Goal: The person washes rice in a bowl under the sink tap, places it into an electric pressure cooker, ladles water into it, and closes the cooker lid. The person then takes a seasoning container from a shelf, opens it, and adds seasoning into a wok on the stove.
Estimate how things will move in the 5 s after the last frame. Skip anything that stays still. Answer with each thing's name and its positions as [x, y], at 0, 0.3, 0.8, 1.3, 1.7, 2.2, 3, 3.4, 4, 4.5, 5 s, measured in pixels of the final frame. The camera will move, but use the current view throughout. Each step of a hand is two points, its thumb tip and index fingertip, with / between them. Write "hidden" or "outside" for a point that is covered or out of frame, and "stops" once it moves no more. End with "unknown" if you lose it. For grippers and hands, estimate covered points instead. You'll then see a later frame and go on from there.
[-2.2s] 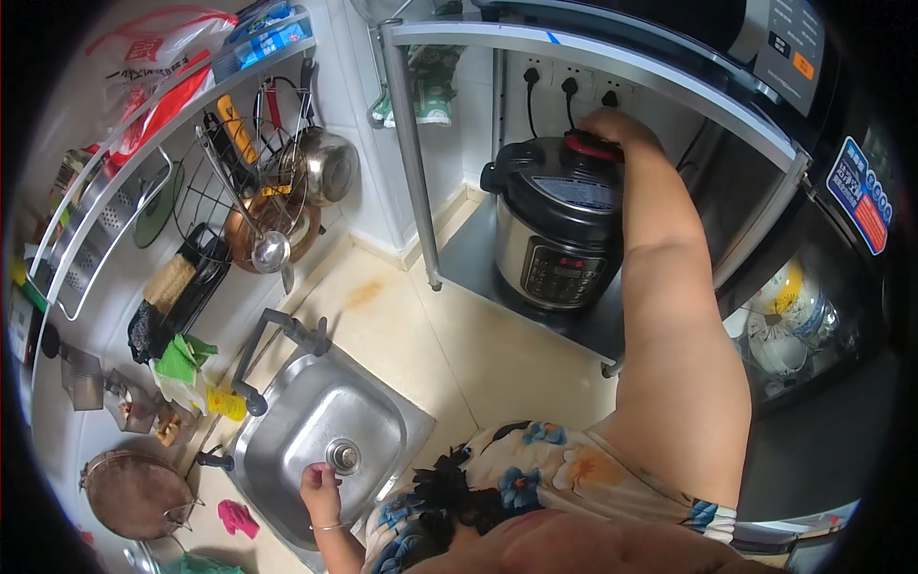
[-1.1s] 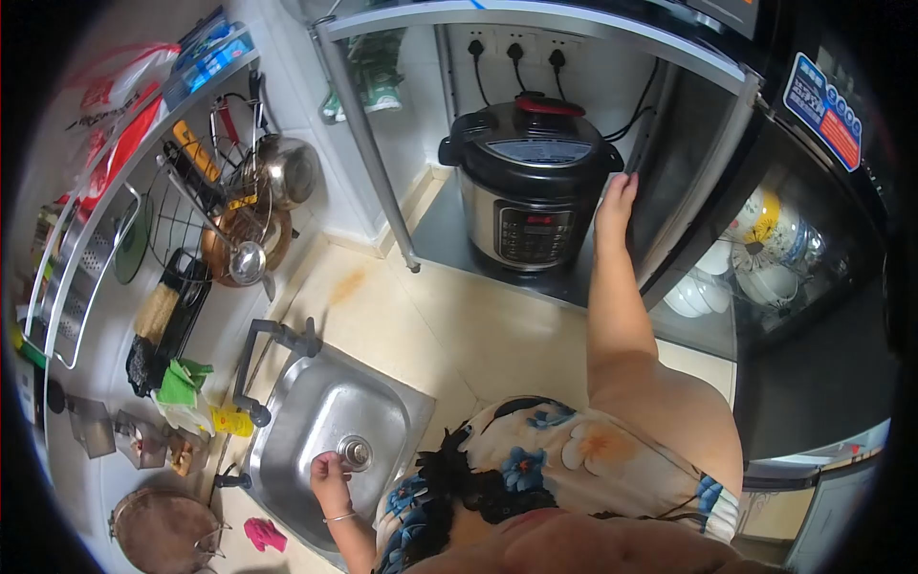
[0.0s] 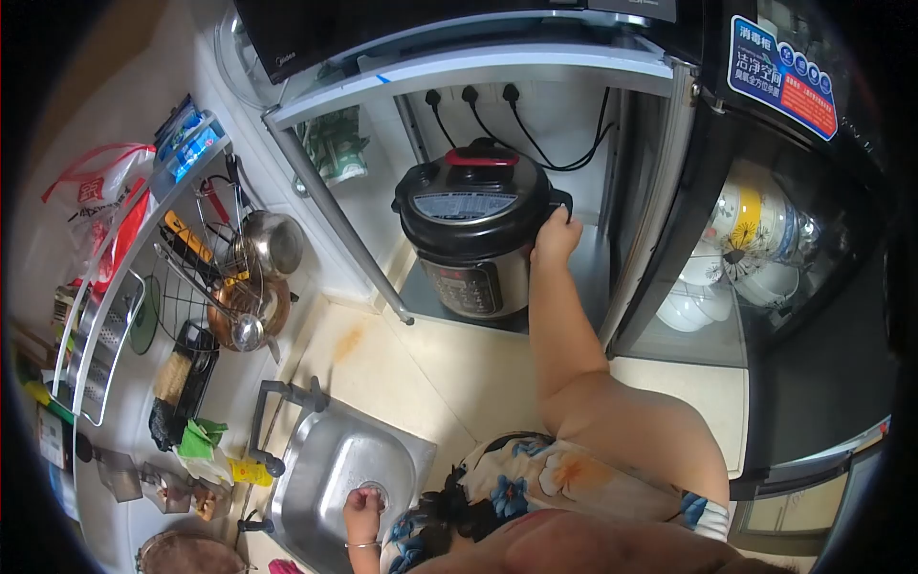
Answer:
left hand: [375, 490]/[375, 493] [381, 489]/[379, 491] [386, 495]/[384, 496] [378, 499]/[371, 501] [384, 481]/[377, 483] [388, 497]/[383, 498] [385, 489]/[378, 489] [378, 504]/[372, 503] outside outside outside
right hand: [564, 206]/[561, 214] [558, 214]/[554, 221] [549, 135]/[553, 130] [479, 114]/[486, 110] [477, 137]/[485, 134] [489, 76]/[492, 65] [466, 118]/[454, 103] [441, 77]/[439, 61] [470, 257]/[470, 246] unknown

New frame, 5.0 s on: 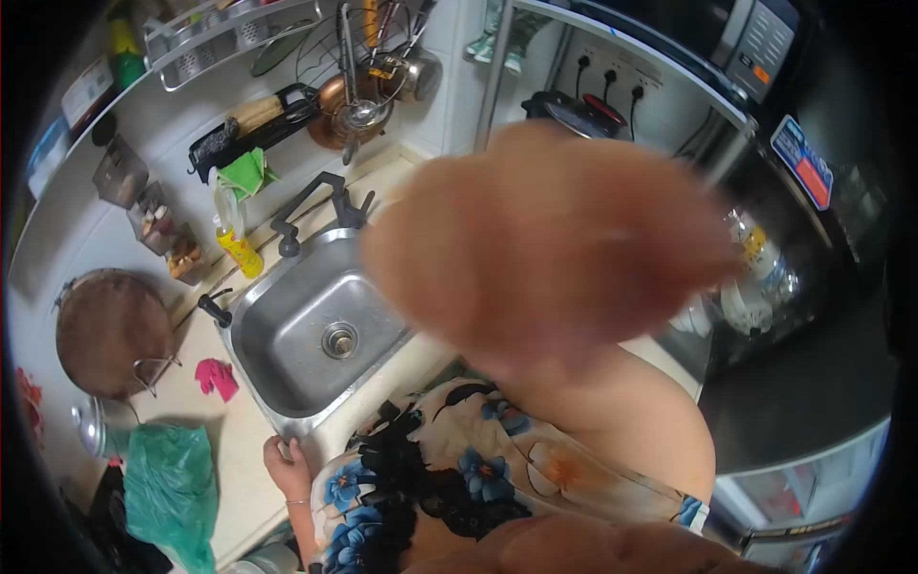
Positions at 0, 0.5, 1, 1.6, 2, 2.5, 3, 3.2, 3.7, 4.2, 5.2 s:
left hand: [293, 443]/[282, 440] [313, 436]/[300, 432] [321, 452]/[304, 448] [340, 412]/[314, 404] [339, 424]/[314, 413] unknown
right hand: [569, 291]/[570, 214] outside [475, 368]/[471, 366] [508, 278]/[507, 275] [509, 238]/[517, 240] [513, 229]/[527, 191] [514, 217]/[531, 176] [512, 219]/[526, 177] [509, 210]/[523, 171] [490, 233]/[506, 210] [435, 318]/[432, 312]

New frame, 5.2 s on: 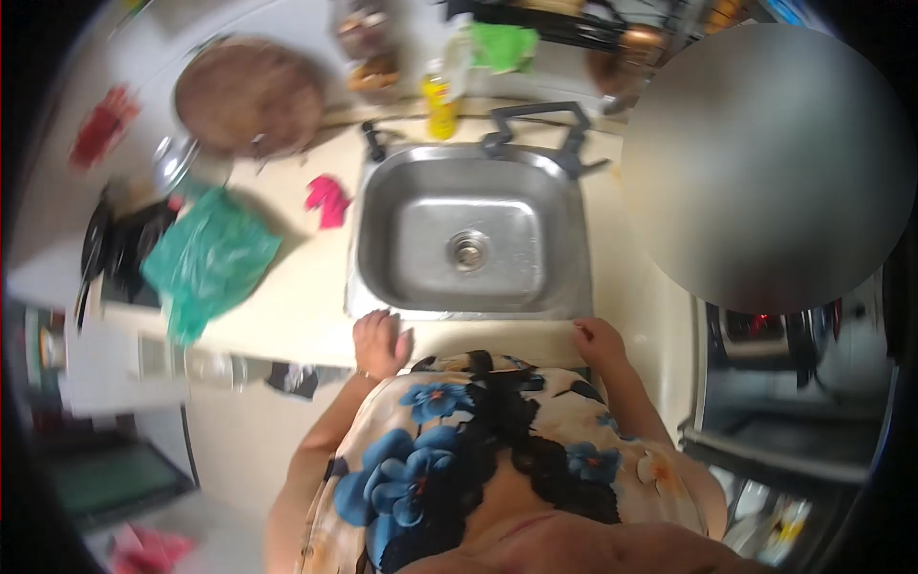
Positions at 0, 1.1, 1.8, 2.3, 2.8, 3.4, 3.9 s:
left hand: [406, 334]/[395, 318] [276, 450]/[258, 444] [229, 478]/[217, 479] [200, 491]/[192, 490] [178, 455]/[169, 449] [200, 432]/[199, 431] [205, 414]/[203, 417]
right hand: [574, 337]/[575, 327] [368, 409]/[366, 399] [215, 400]/[214, 395] [176, 436]/[174, 430] [115, 363]/[120, 351] unknown

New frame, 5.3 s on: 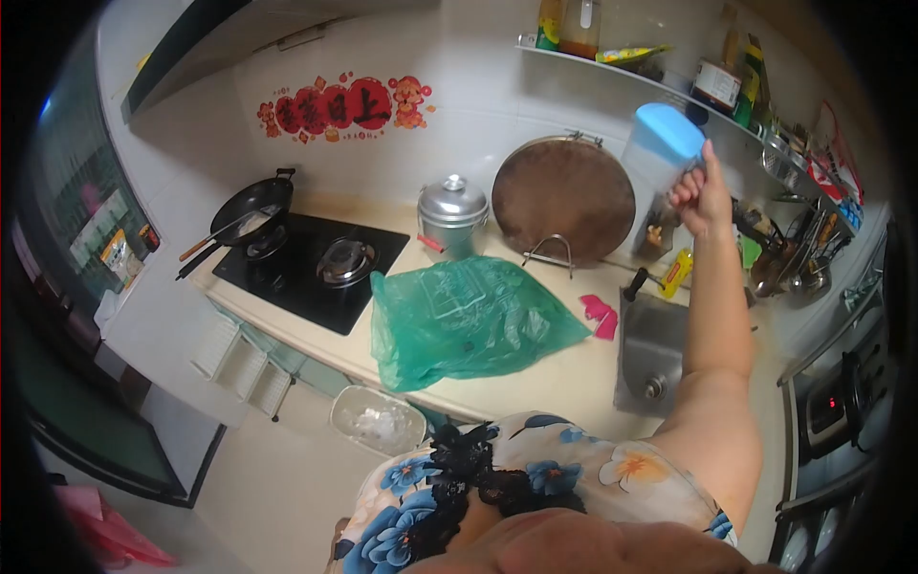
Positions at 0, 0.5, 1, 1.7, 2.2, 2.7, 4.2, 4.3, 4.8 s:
clear seasoning container with blue lid: [661, 149] [415, 366] [295, 384] [234, 328] [203, 332] [220, 309] [233, 282] stops
small clear plastic spoon: hidden hidden hidden [203, 341] [167, 337] [175, 302] [210, 277] [210, 275] [208, 268]
left hand: [377, 496]/[367, 495] [302, 503]/[302, 503] [218, 450]/[219, 444] [195, 349]/[196, 347] [162, 342]/[164, 340] [171, 306]/[171, 304] [206, 275]/[207, 280] [206, 273]/[208, 277] [204, 265]/[205, 270]
right hand: [710, 143]/[707, 185] [462, 370]/[460, 406] [311, 397]/[314, 404] [241, 329]/[238, 334] [206, 342]/[207, 343] [222, 320]/[224, 321] [234, 293]/[236, 292] stops

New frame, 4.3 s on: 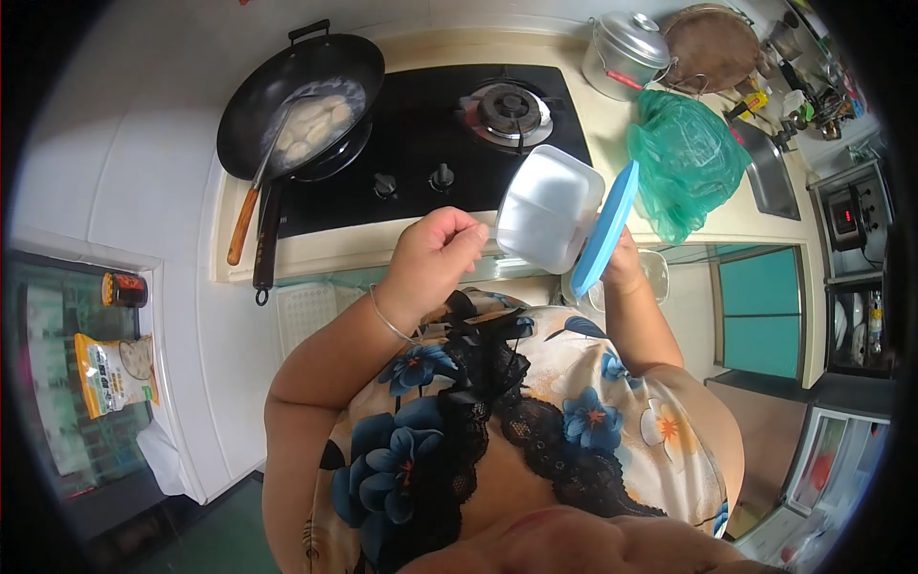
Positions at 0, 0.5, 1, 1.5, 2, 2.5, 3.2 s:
clear seasoning container with blue lid: [561, 212] [551, 204] stops
small clear plastic spoon: [505, 231] [479, 220] [483, 221] [494, 236] [478, 221] [493, 237] [368, 154]
left hand: [484, 233]/[483, 241] [454, 220]/[458, 229] [459, 228]/[459, 236] [477, 243]/[472, 246] [454, 221]/[458, 229] [476, 235]/[478, 243] [327, 173]/[330, 181]
right hand: [598, 232]/[574, 227] [589, 224]/[565, 221] [591, 230]/[563, 222] [585, 228]/[558, 225] [585, 222]/[560, 222] [585, 226]/[564, 235] [583, 218]/[571, 234]

